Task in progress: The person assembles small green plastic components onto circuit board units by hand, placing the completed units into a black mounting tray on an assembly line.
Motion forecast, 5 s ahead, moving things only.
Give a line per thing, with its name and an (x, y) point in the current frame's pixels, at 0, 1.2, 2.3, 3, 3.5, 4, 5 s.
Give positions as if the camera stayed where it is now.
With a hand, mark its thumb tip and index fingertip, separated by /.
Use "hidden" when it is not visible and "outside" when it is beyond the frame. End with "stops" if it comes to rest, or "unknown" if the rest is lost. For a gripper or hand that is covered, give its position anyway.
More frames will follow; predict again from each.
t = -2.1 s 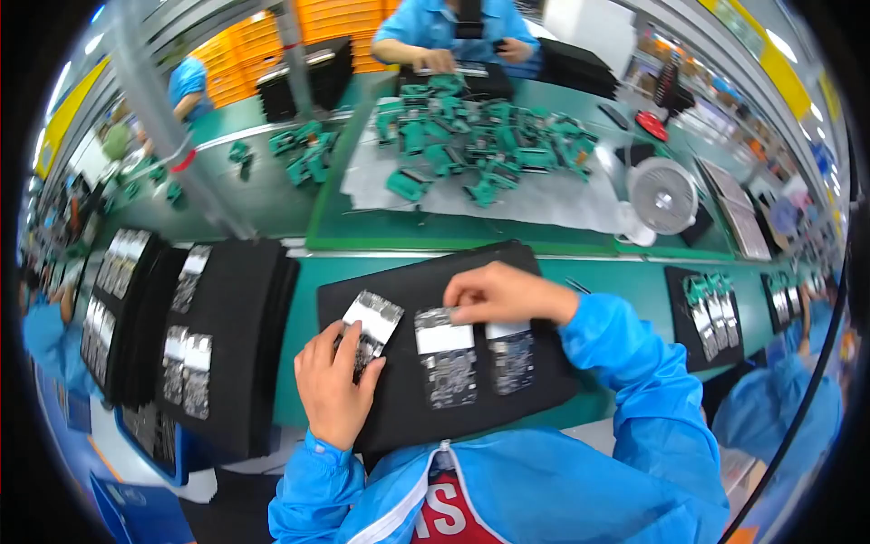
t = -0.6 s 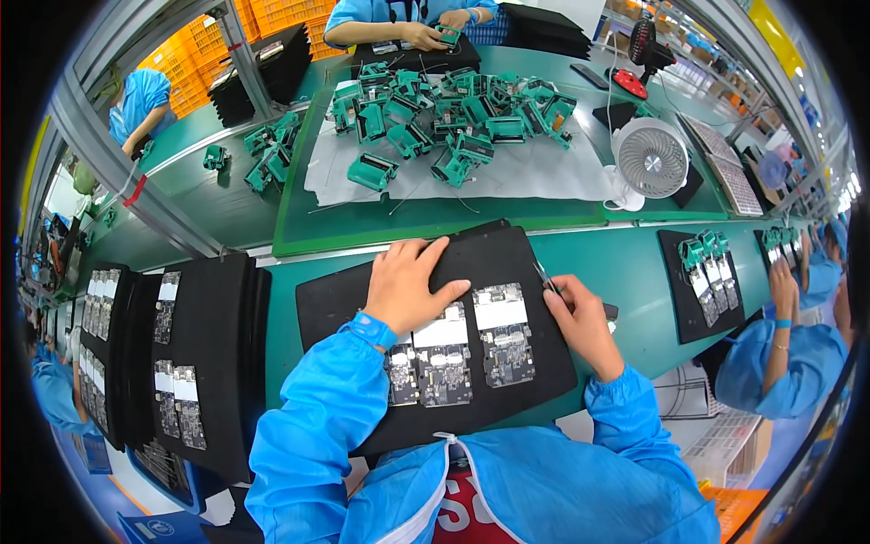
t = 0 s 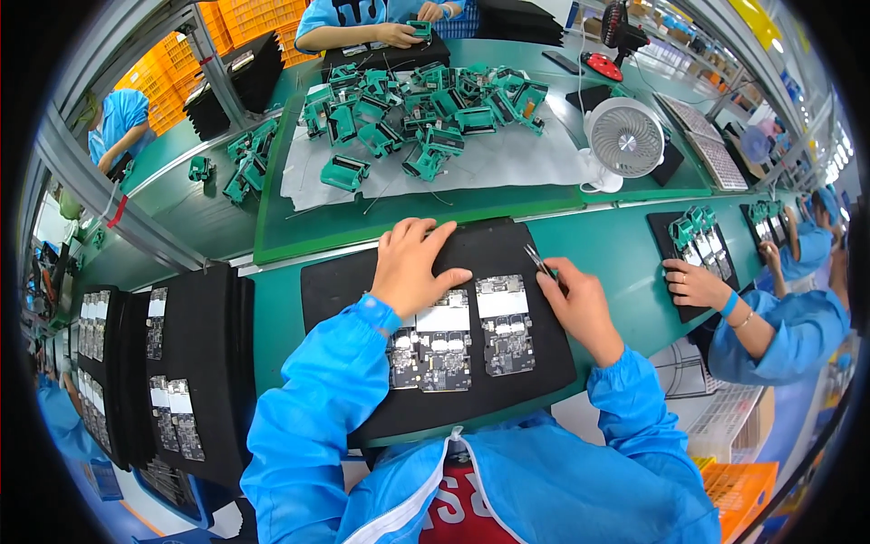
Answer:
circuit board with white label: (402, 359) (402, 359) (402, 359) (380, 331) (380, 332) (381, 329) (388, 346)
metal tweezers: (540, 262) (507, 302) (444, 314) (410, 318) (392, 321) (393, 324) (570, 239)
right hand: (542, 278)/(547, 267) (516, 316)/(521, 306) (456, 326)/(457, 311) (421, 324)/(424, 309) (410, 326)/(414, 314) (405, 331)/(409, 316) (579, 249)/(582, 236)

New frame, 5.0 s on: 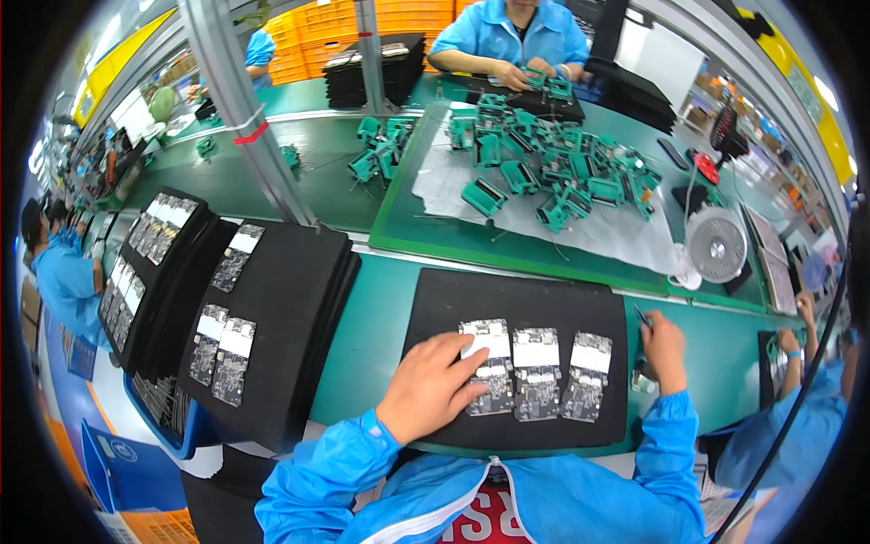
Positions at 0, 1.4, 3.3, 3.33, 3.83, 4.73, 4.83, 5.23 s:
green plastic housing with wire: hidden (381, 165) (580, 304) (583, 303) (613, 288) (622, 299) (619, 285) (585, 278)
green plastic housing with wire: hidden hidden (534, 289) (536, 287) (529, 275) (521, 301) stops
left hand: (483, 387)/(487, 353) (476, 328)/(476, 305) (519, 316)/(554, 260) (521, 312)/(555, 257) (506, 273)/(519, 241) (606, 314)/(625, 266) (606, 307)/(615, 261) (585, 297)/(582, 253)
right hand: (646, 328)/(651, 317) (390, 169)/(374, 159) (565, 285)/(546, 296) (569, 285)/(550, 295) (606, 272)/(577, 264) (608, 288)/(586, 277) (624, 287)/(608, 279) (635, 388)/(648, 368)

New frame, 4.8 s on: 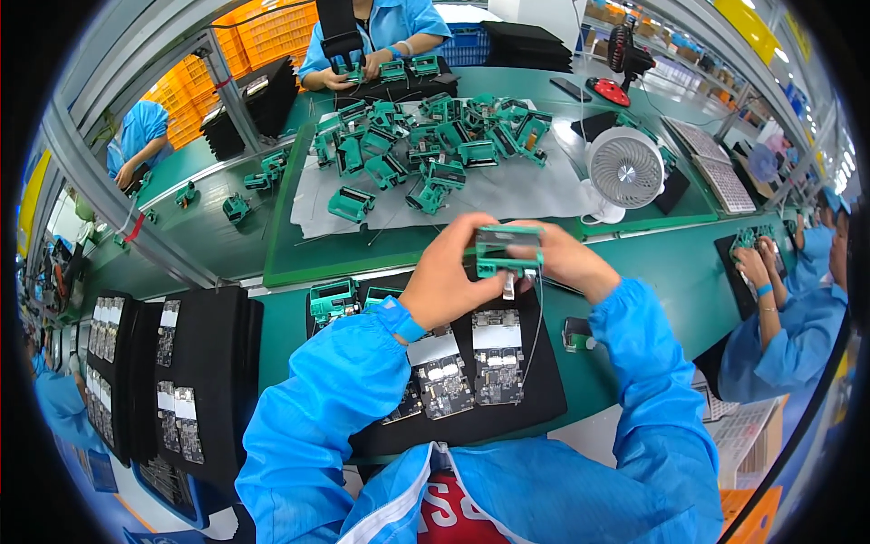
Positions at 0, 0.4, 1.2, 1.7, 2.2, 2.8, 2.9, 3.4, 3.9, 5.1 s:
small black and green pressing tool: (578, 335) (580, 336) (522, 387) (521, 384) (532, 321) (499, 320) hidden hidden hidden hidden
green plastic housing with wire: (508, 250) (471, 253) (496, 281) (497, 281) (506, 285) (510, 287) (509, 286) (509, 288) (506, 289) (480, 274)
left hand: (497, 279)/(492, 227) (474, 273)/(461, 227) (495, 312)/(489, 258) (494, 317)/(497, 259) (495, 315)/(505, 261) (492, 315)/(512, 262) (489, 316)/(511, 263) (486, 318)/(510, 264) (482, 319)/(506, 267) (397, 305)/(397, 261)
right hand: (515, 250)/(500, 245) (578, 347)/(586, 322) (498, 405)/(502, 389) (496, 399)/(500, 383) (519, 335)/(523, 321) (516, 332)/(512, 322) (515, 331)/(512, 323) (514, 332)/(513, 327) (516, 334)/(511, 325) (502, 323)/(506, 310)

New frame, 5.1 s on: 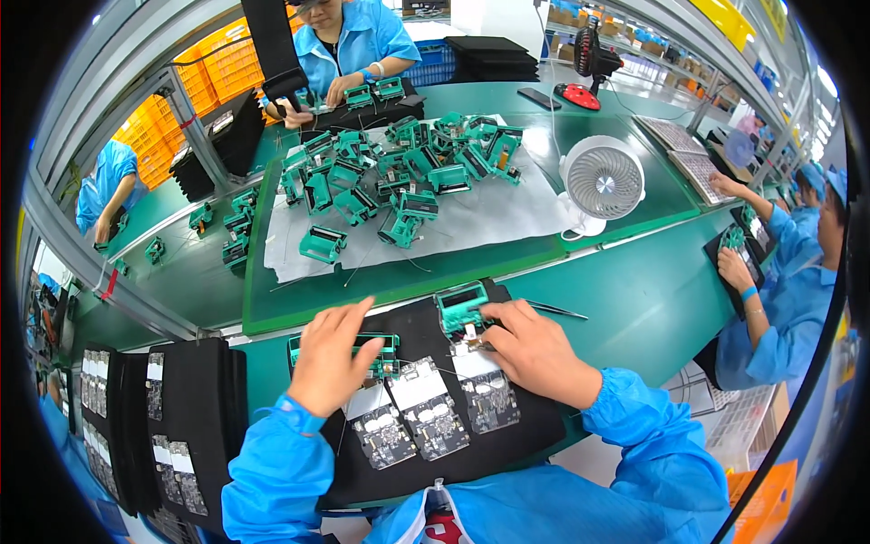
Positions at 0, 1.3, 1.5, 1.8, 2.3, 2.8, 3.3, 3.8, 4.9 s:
circuit board with white label: (428, 409) (419, 408) (419, 409) (419, 409) (416, 410) (391, 422) stops
small black and green pressing tool: hidden hidden hidden hidden hidden (444, 376) (436, 370) (427, 364) hidden
green plastic housing with wire: (378, 354) (403, 330) (406, 332) (406, 335) (403, 335) (411, 338) (413, 338) (384, 342) (384, 342)
green plastic housing with wire: (302, 351) (302, 351) (302, 351) (302, 351) (302, 351) (302, 351) (302, 351) (302, 351) (329, 371)
left hand: (379, 346)/(374, 301) (414, 359)/(390, 309) (411, 357)/(390, 310) (416, 364)/(395, 314) (412, 363)/(391, 313) (411, 363)/(405, 314) (405, 372)/(409, 318) (384, 361)/(372, 307) (352, 394)/(315, 352)
right hand: (489, 354)/(492, 341) (452, 428)/(443, 412) (451, 432)/(440, 417) (452, 431)/(440, 415) (453, 430)/(440, 413) (445, 391)/(437, 378) (435, 378)/(429, 373) (435, 371)/(428, 359) (415, 470)/(406, 460)

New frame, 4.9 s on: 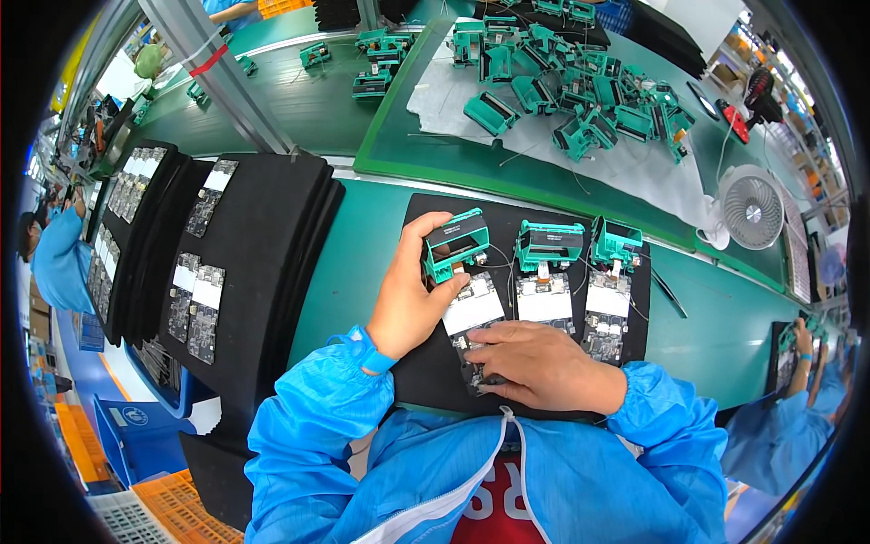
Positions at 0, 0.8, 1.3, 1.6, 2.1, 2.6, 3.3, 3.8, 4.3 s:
small black and green pressing tool: hidden hidden (492, 304) hidden hidden hidden hidden (496, 280) (483, 272)
green plastic housing with wire: (455, 245) (451, 245) (463, 250) (465, 251) (460, 255) (459, 252) (459, 262) (452, 245) (452, 246)
left hand: (457, 280)/(444, 218) (453, 281)/(436, 218) (453, 279)/(456, 218) (442, 284)/(461, 221) (434, 289)/(457, 224) (436, 287)/(455, 224) (433, 298)/(457, 234) (442, 292)/(438, 219) (448, 295)/(442, 217)
right hand: (491, 389)/(491, 375) (486, 389)/(485, 371) (491, 324)/(484, 306) (488, 302)/(481, 292) (479, 301)/(474, 293) (478, 301)/(474, 292) (477, 309)/(473, 299) (486, 301)/(487, 274) (478, 285)/(479, 257)

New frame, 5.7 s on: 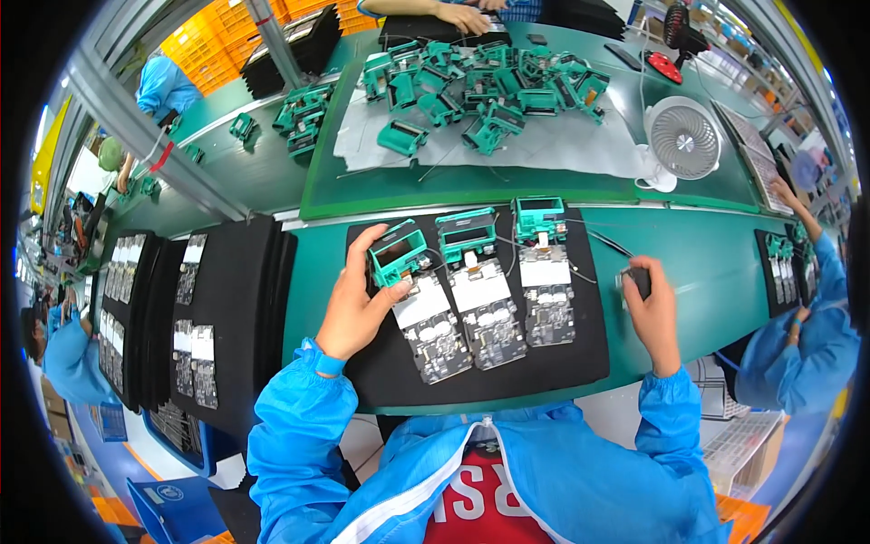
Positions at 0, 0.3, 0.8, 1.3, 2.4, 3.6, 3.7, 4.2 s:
black foam tray: (476, 310) (476, 310) (493, 296) (546, 304) (729, 283) stops
small black and green pressing tool: (635, 283) (625, 299) (625, 299) (625, 299) (625, 299) hidden hidden hidden
green plastic housing with wire: (398, 253) (711, 231) stops
black foam tray with three circuit boards: (217, 324) (217, 324) (217, 324) (217, 324) (217, 324) (385, 299) (447, 284) (471, 293)
left hand: (407, 286)/(382, 228) (378, 279)/(346, 234) (347, 277)/(322, 234) (313, 267)/(309, 238) (383, 329)/(361, 290) (317, 419)/(323, 395) (352, 373)/(355, 340) (418, 276)/(423, 239)
right hand: (622, 283)/(629, 263) (610, 332)/(619, 302) (586, 379)/(585, 332) (612, 348)/(591, 320) (537, 237)/(515, 219) (561, 304)/(565, 271) (608, 316)/(609, 286) (513, 266)/(508, 226)

